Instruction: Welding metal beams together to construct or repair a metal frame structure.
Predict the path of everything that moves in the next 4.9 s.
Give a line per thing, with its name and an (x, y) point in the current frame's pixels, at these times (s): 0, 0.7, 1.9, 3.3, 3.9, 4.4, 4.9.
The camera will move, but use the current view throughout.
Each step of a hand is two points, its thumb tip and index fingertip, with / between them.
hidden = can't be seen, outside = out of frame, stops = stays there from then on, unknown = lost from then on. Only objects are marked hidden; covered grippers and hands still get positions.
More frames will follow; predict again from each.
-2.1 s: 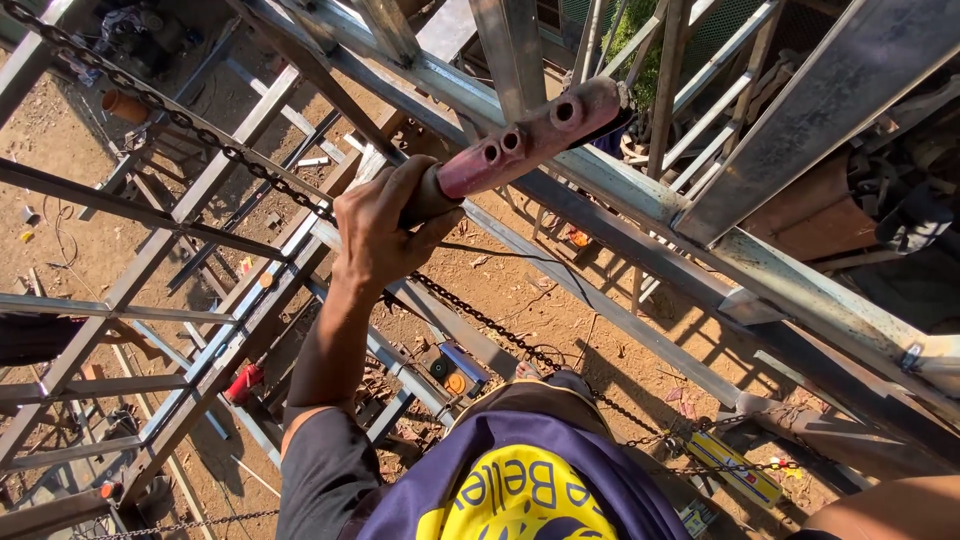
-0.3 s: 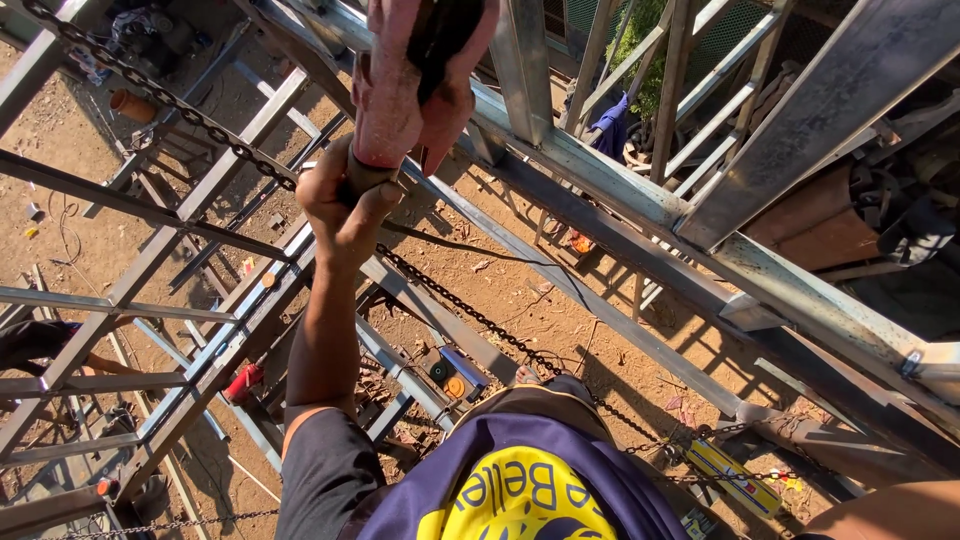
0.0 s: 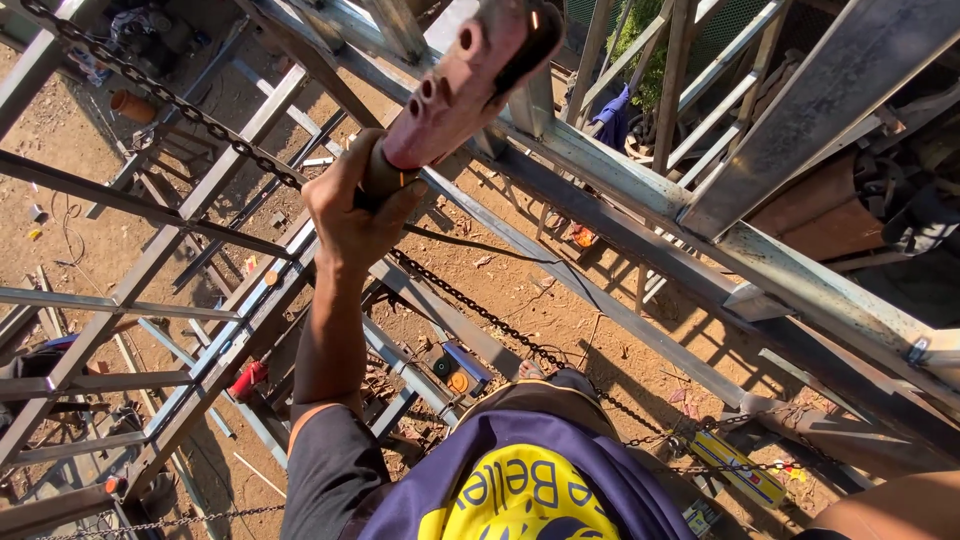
red electrode holder: (454, 98) (458, 276) (514, 282) (547, 289) (587, 212) (518, 153) (481, 128)
bundle of welding rods: hidden (731, 337) (431, 270) (283, 213) (249, 146) (247, 144) (259, 143)
single welding electrode: hidden (431, 140) (497, 163) (478, 155) (658, 103) hidden hidden
left hand: (425, 187)/(396, 138) (471, 326)/(468, 314) (447, 282)/(466, 288) (317, 211)/(323, 233) (261, 137)/(264, 163) (250, 140)/(248, 144) (255, 153)/(266, 153)

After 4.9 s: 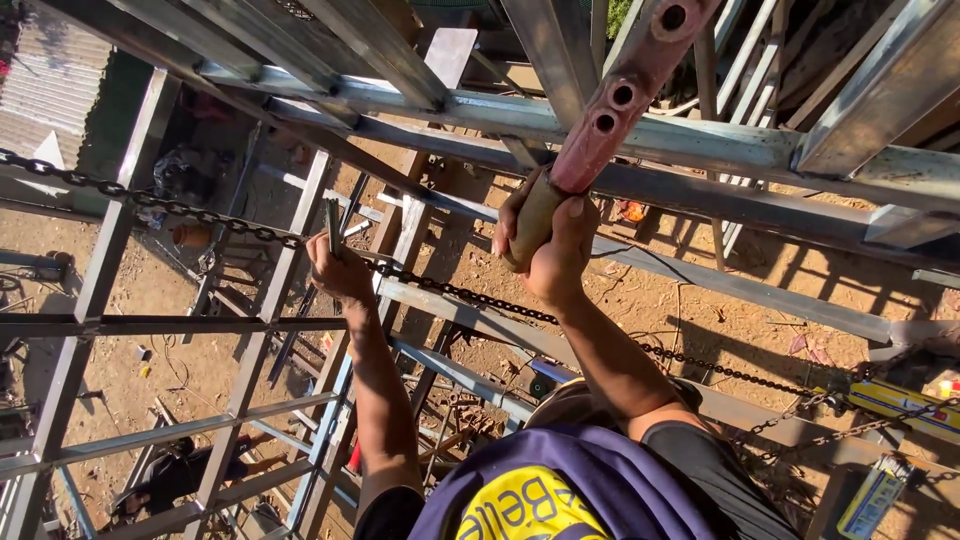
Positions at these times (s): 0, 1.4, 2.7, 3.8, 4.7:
red electrode holder: (600, 132) (582, 138) (590, 141) (591, 135) (598, 133)
right hand: (583, 203)/(520, 196) (558, 205)/(507, 194) (572, 204)/(514, 194) (577, 198)/(515, 189) (580, 200)/(515, 190)

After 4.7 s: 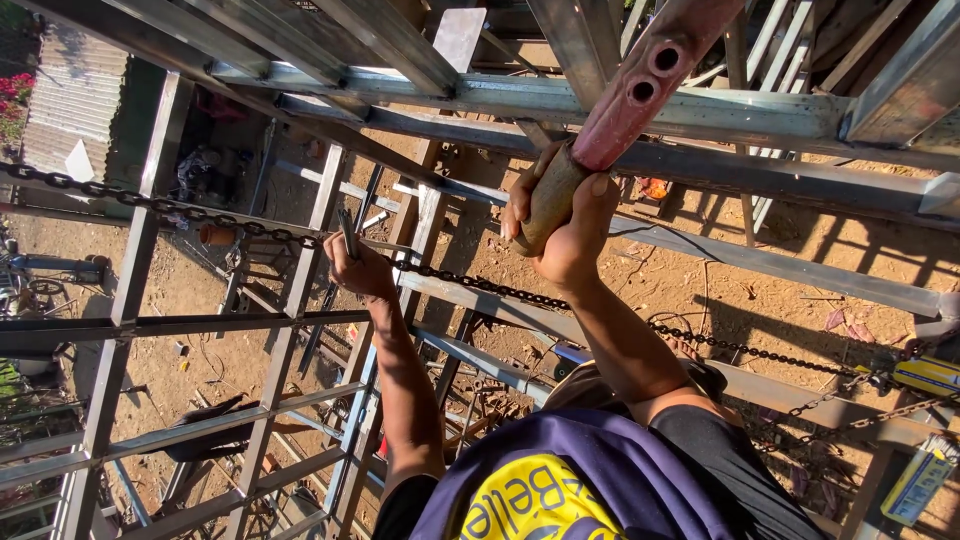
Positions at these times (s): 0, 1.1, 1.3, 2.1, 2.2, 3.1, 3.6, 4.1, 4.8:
red electrode holder: (627, 108) (613, 111) (603, 106) (603, 113) (599, 109) (615, 111) (594, 105) (587, 102) (612, 120)
right hand: (609, 184)/(535, 176) (597, 181)/(530, 175) (585, 178)/(523, 176) (586, 184)/(521, 178) (584, 181)/(520, 177) (598, 187)/(528, 176) (579, 177)/(516, 173) (569, 174)/(510, 174) (588, 190)/(521, 182)

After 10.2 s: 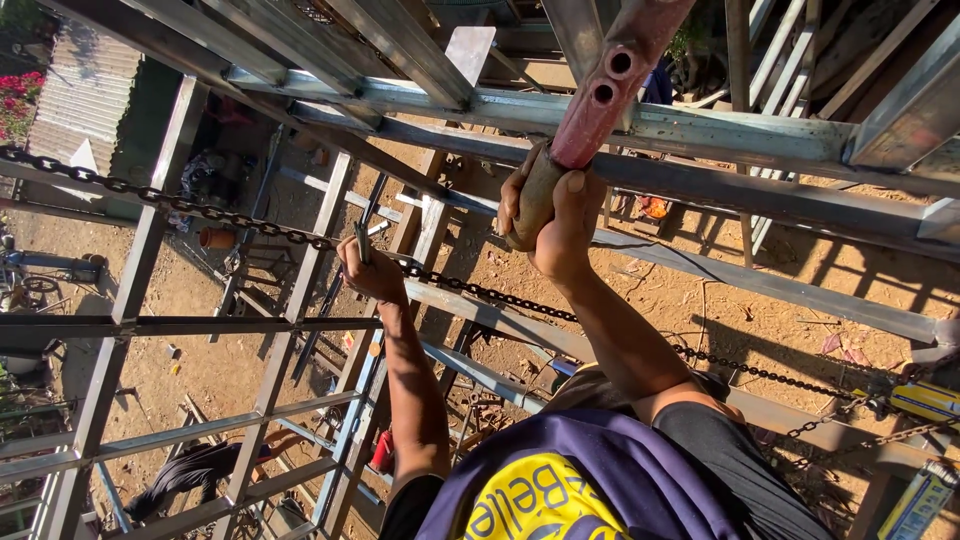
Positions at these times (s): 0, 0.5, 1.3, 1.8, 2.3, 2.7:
red electrode holder: (598, 106) (659, 143) (801, 299) (750, 266) (725, 266) (690, 248)
bundle of welding rods: (363, 246) (363, 246) (367, 258) (589, 304) (654, 332) (626, 327)
single welding electrode: hidden hidden (743, 198) (738, 168) (715, 168) (689, 162)
left hand: (360, 244)/(372, 243) (362, 245)/(372, 244) (370, 246)/(379, 240) (597, 296)/(623, 277) (654, 346)/(671, 332) (633, 340)/(642, 319)
right hand: (584, 180)/(524, 174) (630, 220)/(564, 205) (771, 361)/(756, 361) (717, 326)/(710, 320) (685, 326)/(684, 329) (652, 296)/(654, 309)

